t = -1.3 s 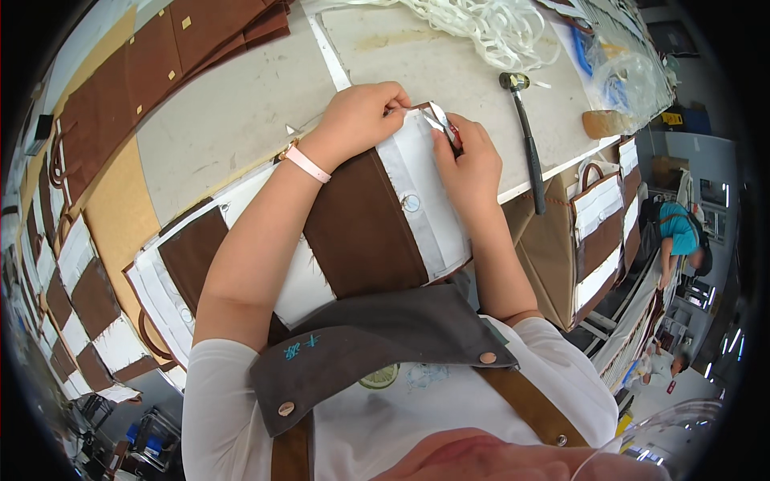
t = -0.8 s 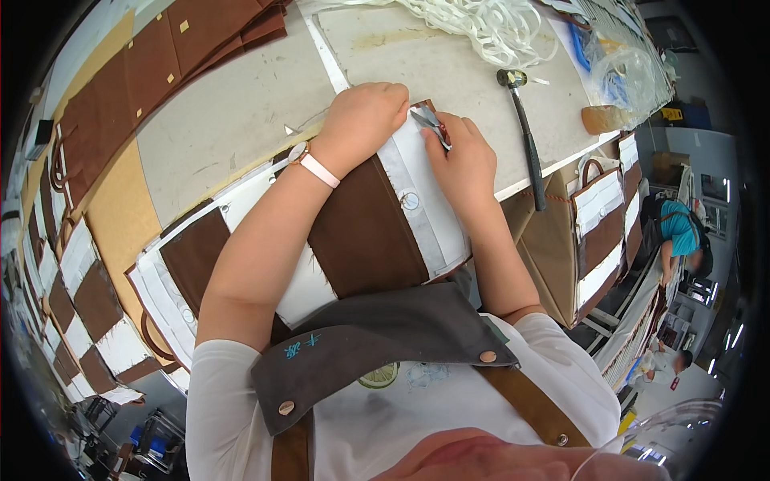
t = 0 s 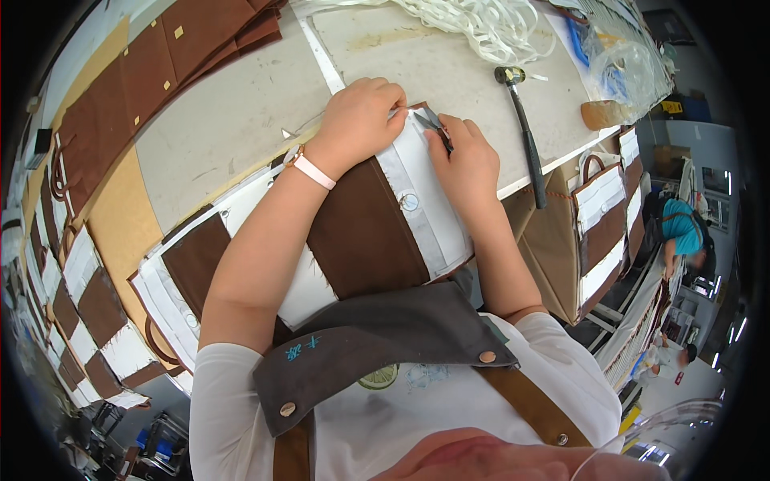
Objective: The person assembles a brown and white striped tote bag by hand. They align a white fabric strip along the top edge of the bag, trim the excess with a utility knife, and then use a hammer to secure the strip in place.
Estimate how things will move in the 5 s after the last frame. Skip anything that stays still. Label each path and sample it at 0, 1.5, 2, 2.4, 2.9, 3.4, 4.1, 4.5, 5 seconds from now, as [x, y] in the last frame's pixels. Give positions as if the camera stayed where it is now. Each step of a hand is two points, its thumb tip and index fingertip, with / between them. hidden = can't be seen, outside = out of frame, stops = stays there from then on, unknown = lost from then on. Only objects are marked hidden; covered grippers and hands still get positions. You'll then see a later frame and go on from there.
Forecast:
brown and white striped tote bag panel: [298, 249] [286, 250] [283, 247] [279, 248] [287, 250] [341, 212] [297, 211] [252, 208] [240, 214]
red-handled thread snips: [439, 130] [488, 128] [488, 128] [488, 128] [488, 128] hidden hidden hidden hidden
left hand: [401, 110]/[396, 108] [377, 167]/[393, 137] [380, 170]/[392, 134] [384, 171]/[395, 133] [370, 192]/[379, 151] [238, 277]/[217, 239] [227, 255]/[189, 220] [219, 262]/[183, 226] [212, 261]/[180, 230]
right hand: [430, 133]/[441, 120] [408, 144]/[402, 129] [406, 145]/[400, 125] [402, 147]/[400, 125] [403, 150]/[402, 113] [457, 115]/[451, 89] [198, 205]/[181, 191] [189, 207]/[180, 204] [181, 199]/[169, 196]

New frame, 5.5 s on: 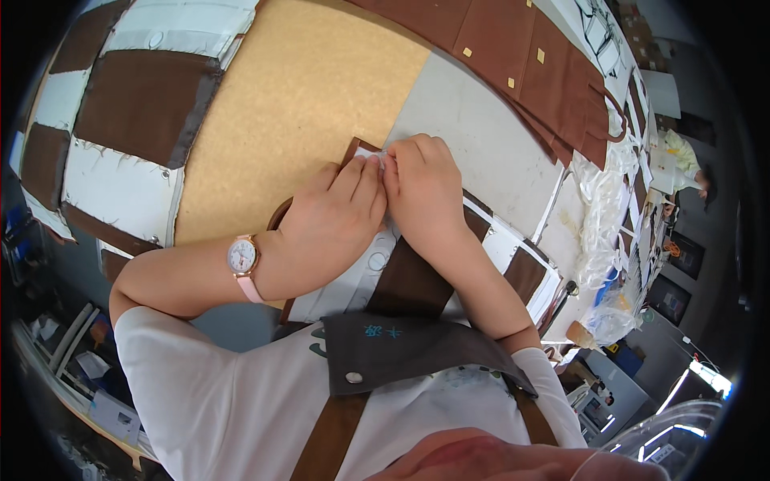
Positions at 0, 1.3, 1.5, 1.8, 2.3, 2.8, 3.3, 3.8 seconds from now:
left hand: [367, 226]/[375, 177] [374, 234]/[392, 167] [373, 234]/[390, 168] [367, 227]/[387, 167] [352, 188]/[377, 156] [359, 222]/[387, 176] [367, 223]/[403, 170] [364, 218]/[402, 169]
right hand: [390, 167]/[396, 162] [413, 171]/[418, 152] [408, 167]/[409, 156] [408, 172]/[400, 158] [393, 190]/[392, 164] [397, 180]/[400, 164] [409, 168]/[410, 165] [412, 195]/[409, 179]

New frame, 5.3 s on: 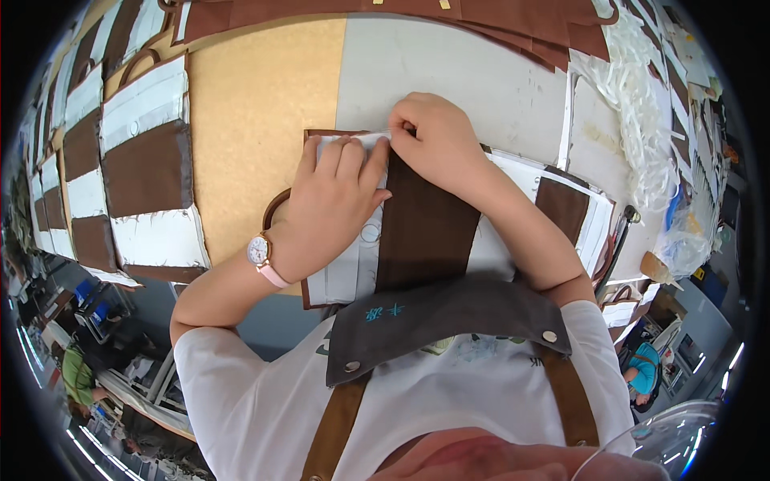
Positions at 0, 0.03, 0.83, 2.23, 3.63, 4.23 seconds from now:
left hand: [375, 195]/[385, 142] [375, 195]/[384, 142] [369, 172]/[369, 134] [419, 194]/[401, 145] [414, 189]/[409, 142] [414, 187]/[411, 142]
right hand: [397, 133]/[401, 133] [396, 132]/[400, 132] [403, 159]/[386, 137] [436, 154]/[436, 144] [445, 151]/[444, 148] [439, 174]/[436, 155]

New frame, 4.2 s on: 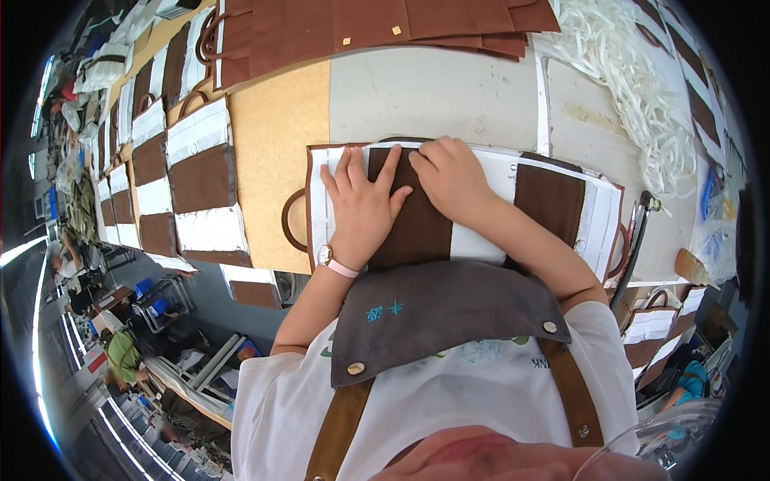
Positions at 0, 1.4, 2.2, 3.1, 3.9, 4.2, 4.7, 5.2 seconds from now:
left hand: [406, 187]/[396, 149] [403, 183]/[385, 149] [381, 175]/[366, 144] [391, 172]/[388, 145] [403, 174]/[398, 144] [397, 174]/[385, 143] [426, 186]/[428, 153] [407, 174]/[406, 145]
right hand: [423, 173]/[417, 156] [402, 144]/[396, 139] [406, 164]/[400, 154] [423, 146]/[422, 143] [426, 167]/[423, 162] [423, 163]/[411, 151] [445, 158]/[438, 150] [449, 173]/[444, 164]

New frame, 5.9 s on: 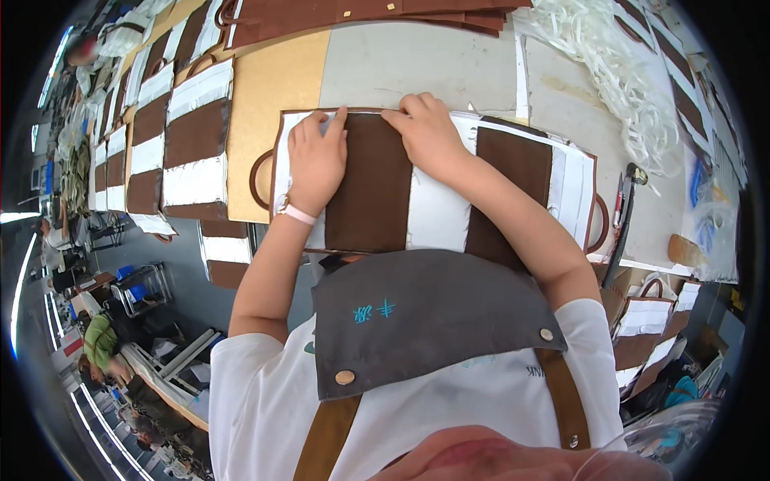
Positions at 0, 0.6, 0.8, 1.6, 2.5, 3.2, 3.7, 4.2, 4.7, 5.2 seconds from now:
brown and white striped tote bag panel: [440, 188] [428, 195] [427, 192] [426, 194] [426, 196] [422, 199] [416, 200] [415, 203] [393, 205] [398, 201]
left hand: [342, 133]/[342, 110] [381, 156]/[386, 126] [382, 157]/[387, 127] [400, 156]/[395, 118] [397, 141]/[397, 117] [407, 139]/[408, 122] [398, 134]/[410, 112] [411, 148]/[416, 130] [408, 148]/[417, 126] [432, 154]/[437, 134]
right hand: [403, 131]/[388, 117] [404, 123]/[402, 119] [403, 140]/[399, 132] [405, 138]/[403, 133] [439, 130]/[427, 121] [437, 132]/[419, 123] [452, 134]/[439, 127] [453, 149]/[453, 149] [449, 133]/[444, 125] [463, 136]/[459, 127]

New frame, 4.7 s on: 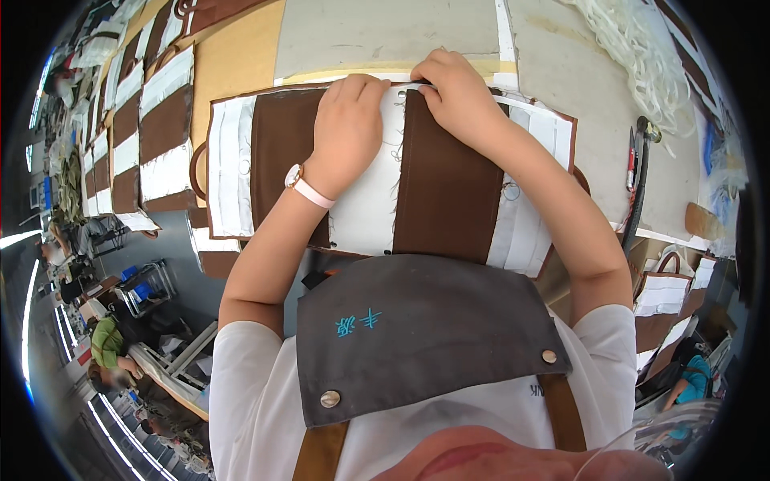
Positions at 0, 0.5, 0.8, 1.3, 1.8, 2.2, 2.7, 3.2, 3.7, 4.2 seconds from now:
left hand: [378, 106]/[385, 81] [405, 110]/[409, 86] [417, 116]/[419, 90] [418, 119]/[425, 97] [416, 118]/[427, 98] [417, 118]/[428, 98] [414, 120]/[419, 95] [410, 119]/[419, 92] [406, 126]/[428, 95] [402, 127]/[435, 94]
right hand: [425, 85]/[418, 77] [440, 86]/[434, 76] [459, 101]/[456, 96] [457, 102]/[454, 96] [460, 100]/[458, 96] [458, 89]/[455, 82] [482, 105]/[476, 101] [483, 102]/[480, 101] [474, 103]/[475, 101] [471, 95]/[467, 85]

